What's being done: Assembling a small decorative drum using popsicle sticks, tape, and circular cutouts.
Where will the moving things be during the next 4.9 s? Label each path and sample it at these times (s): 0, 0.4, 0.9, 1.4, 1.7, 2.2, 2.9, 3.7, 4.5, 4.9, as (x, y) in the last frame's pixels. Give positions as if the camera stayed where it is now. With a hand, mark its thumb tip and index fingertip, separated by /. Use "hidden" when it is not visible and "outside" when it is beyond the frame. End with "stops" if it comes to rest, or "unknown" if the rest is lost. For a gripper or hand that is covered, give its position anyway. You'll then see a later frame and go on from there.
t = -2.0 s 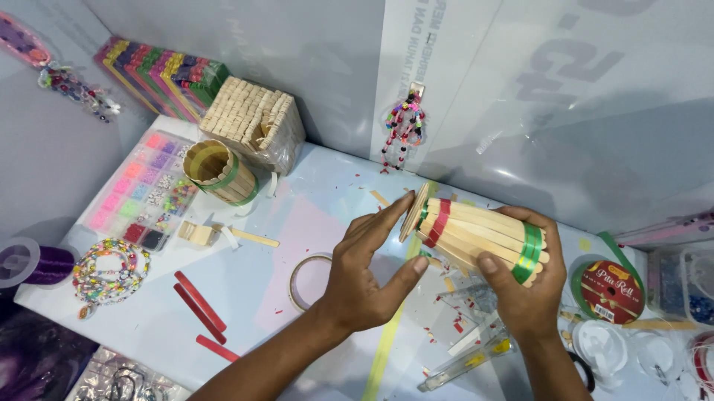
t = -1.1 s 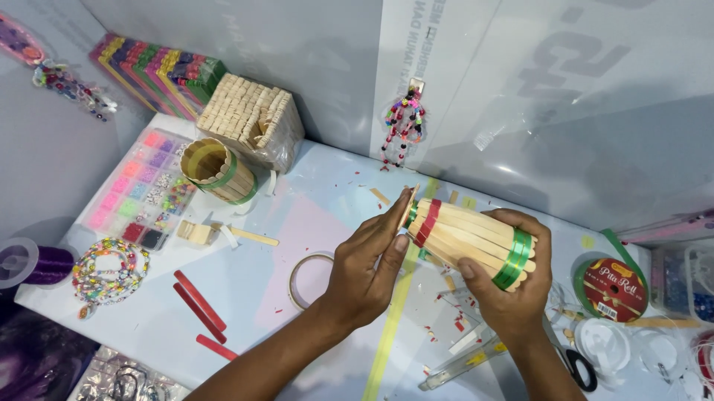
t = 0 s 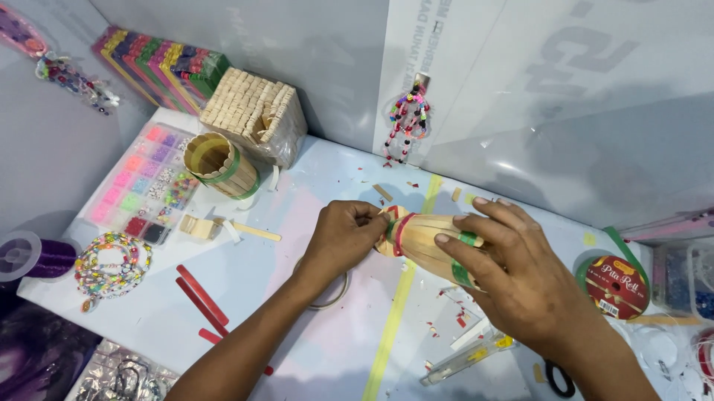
tapered popsicle-stick drum body with red and green bands: (440, 246) (473, 270) (434, 323) stops
round wooden disc with green-wrapped bottle cap: (389, 229) (389, 214) (405, 220) (416, 232) (417, 233) (416, 237) (423, 233) (411, 243) (405, 237) (405, 243)
left hand: (382, 219)/(385, 238) (375, 201)/(374, 221) (389, 210)/(398, 218) (405, 235)/(412, 226) (403, 232)/(413, 230) (403, 237)/(413, 239) (412, 238)/(419, 228) (403, 258)/(405, 245) (406, 246)/(408, 211) (400, 252)/(409, 215)
right hand: (461, 269)/(447, 243) (476, 307)/(498, 217) (432, 279)/(437, 254) (429, 234)/(432, 232) (429, 232)/(434, 237) (427, 237)/(436, 245) (422, 245)/(421, 221) (411, 259)/(407, 228) (425, 239)/(413, 237) (425, 242)/(413, 243)

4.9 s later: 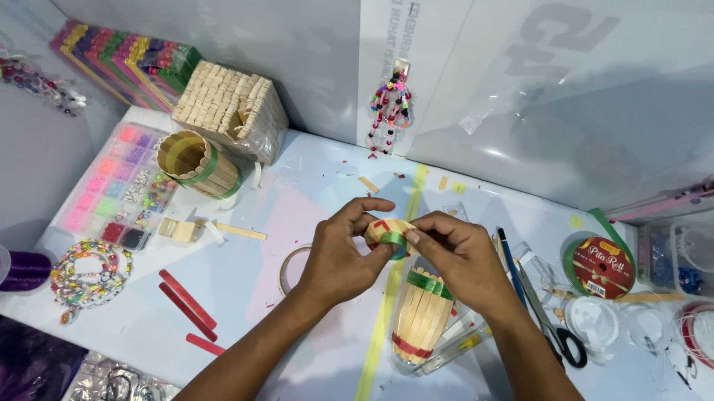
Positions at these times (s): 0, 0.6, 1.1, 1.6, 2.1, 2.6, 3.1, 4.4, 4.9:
tapered popsicle-stick drum body with red and green bands: (422, 316) (422, 316) (422, 316) (422, 316) (422, 316) (422, 316) (422, 316) (430, 298) (395, 193)
round wooden disc with green-wrapped bottle cap: (390, 236) (383, 229) (389, 222) (395, 216) (415, 220) (426, 222) (439, 243) (572, 192) (486, 251)
left hand: (386, 246)/(393, 208) (379, 236)/(382, 192) (382, 229)/(393, 190) (387, 227)/(394, 178) (417, 236)/(416, 189) (424, 238)/(397, 175) (428, 244)/(422, 242) (447, 323)/(413, 230) (393, 210)/(386, 154)
right hand: (411, 235)/(399, 236) (406, 230)/(392, 233) (412, 223)/(397, 220) (417, 214)/(404, 210) (432, 210)/(424, 207) (462, 207)/(444, 187) (457, 231)/(450, 225) (610, 198)/(608, 197) (518, 247)/(498, 244)

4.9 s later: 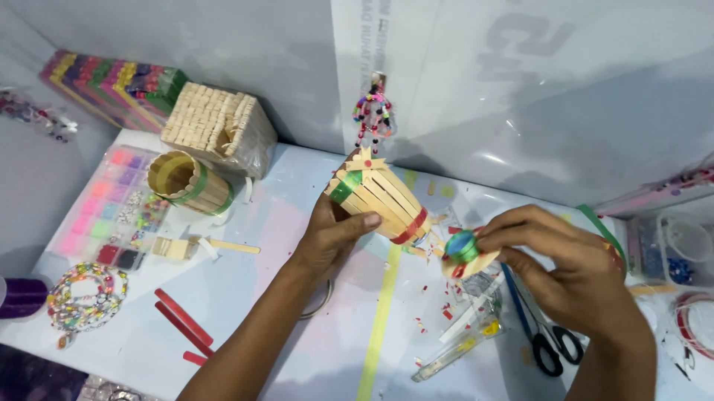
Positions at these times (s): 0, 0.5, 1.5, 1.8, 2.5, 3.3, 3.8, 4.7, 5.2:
tapered popsicle-stick drum body with red and green bands: (379, 200) (374, 202) (364, 196) (363, 193) (355, 189) (357, 199) (353, 210) (367, 212) (335, 207)
round wooden disc with green-wrapped bottle cap: (469, 254) (431, 255) (424, 223) (423, 221) (415, 213) (412, 211) (414, 213) (413, 213) (410, 200)
left hand: (377, 218)/(370, 163) (367, 217)/(375, 185) (367, 223)/(350, 163) (370, 223)/(335, 147) (362, 214)/(326, 145) (379, 238)/(305, 137) (368, 247)/(307, 138) (407, 246)/(318, 152) (370, 232)/(279, 169)
right hand: (499, 248)/(479, 246) (458, 249)/(441, 244) (437, 227)/(441, 189) (431, 219)/(424, 201) (414, 241)/(420, 188) (426, 220)/(415, 201) (422, 232)/(414, 214) (420, 222)/(421, 235) (414, 221)/(412, 223)

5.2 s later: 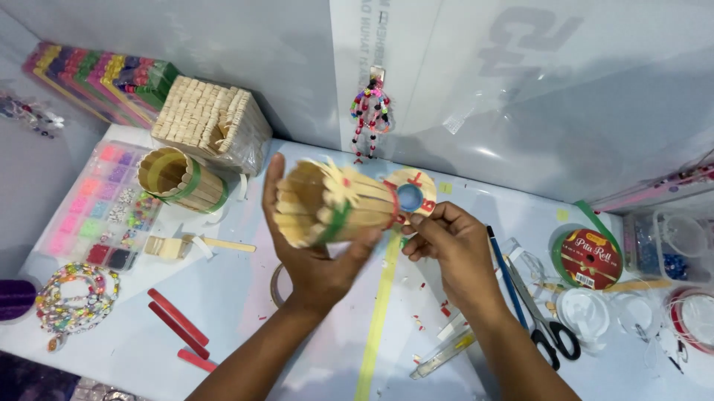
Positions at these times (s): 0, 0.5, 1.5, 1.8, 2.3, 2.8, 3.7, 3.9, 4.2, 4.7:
tapered popsicle-stick drum body with red and green bands: (335, 205) (363, 246) (369, 273) stops
round wooden disc with green-wrapped bottle cap: (409, 197) (424, 204) (395, 236) (400, 237) (402, 239) (401, 239) (402, 244) (403, 245) (406, 248) (406, 250)
left hand: (370, 231)/(275, 166) (380, 268)/(325, 192) (392, 244)/(390, 166) (396, 248)/(393, 168) (400, 251)/(391, 170) (405, 242)/(385, 166) (409, 243)/(395, 183) (409, 243)/(396, 185) (410, 247)/(399, 186) (407, 249)/(410, 194)
right hand: (413, 219)/(411, 220) (436, 228)/(439, 226) (417, 250)/(421, 252) (426, 244)/(423, 235) (428, 245)/(425, 240) (432, 239)/(424, 230) (434, 240)/(420, 233) (432, 241)/(421, 237) (441, 235)/(422, 237) (440, 237)/(424, 249)

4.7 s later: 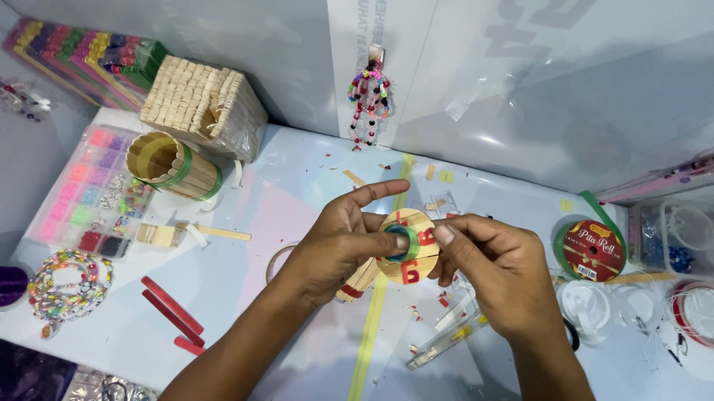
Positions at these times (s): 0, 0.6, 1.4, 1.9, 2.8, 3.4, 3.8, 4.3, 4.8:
round wooden disc with green-wrapped bottle cap: (405, 244) (403, 245) (399, 228) (403, 223) (407, 226) (407, 223) (403, 226) (398, 241) (399, 240)
left hand: (406, 243)/(410, 185) (402, 236)/(414, 193) (399, 213)/(390, 178) (373, 235)/(384, 162) (378, 226)/(388, 167) (384, 208)/(389, 163) (376, 239)/(367, 184) (369, 263)/(357, 212) (371, 259)/(357, 208)
right hand: (441, 231)/(424, 243) (435, 221)/(423, 244) (417, 238)/(407, 220) (428, 231)/(413, 219) (443, 228)/(415, 225) (440, 226)/(429, 204) (421, 234)/(426, 222) (420, 240)/(419, 236) (418, 238)/(420, 234)

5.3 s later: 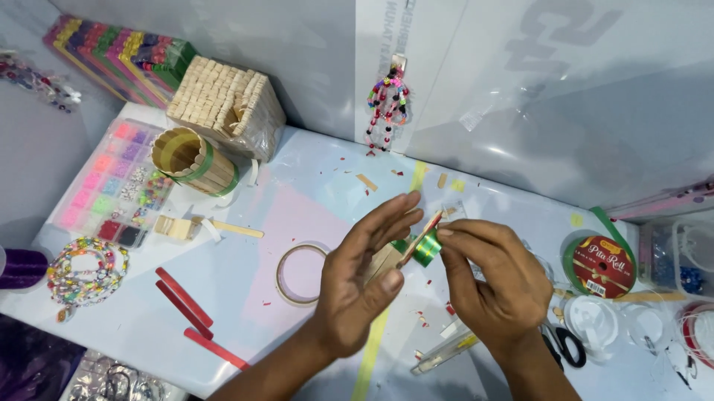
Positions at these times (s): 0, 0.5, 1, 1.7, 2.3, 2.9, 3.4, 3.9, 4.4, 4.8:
round wooden disc with green-wrapped bottle cap: (422, 241) (418, 255) (414, 239) (418, 235) (416, 255) (380, 272) (387, 270) (392, 287) (392, 296) (398, 300)
left hand: (398, 273)/(401, 200) (415, 299)/(431, 211) (425, 283)/(414, 201) (428, 273)/(418, 205) (405, 240)/(409, 226) (371, 218)/(403, 215) (368, 226)/(407, 201) (352, 259)/(399, 197) (367, 220)/(438, 217) (390, 234)/(454, 245)
right hand: (442, 236)/(445, 232) (438, 244)/(438, 244) (459, 225)/(457, 222) (433, 247)/(431, 247) (427, 260)/(429, 270) (390, 261)/(390, 286) (394, 271)/(391, 274) (395, 297)/(402, 304) (393, 324)/(398, 319) (396, 318)/(403, 321)

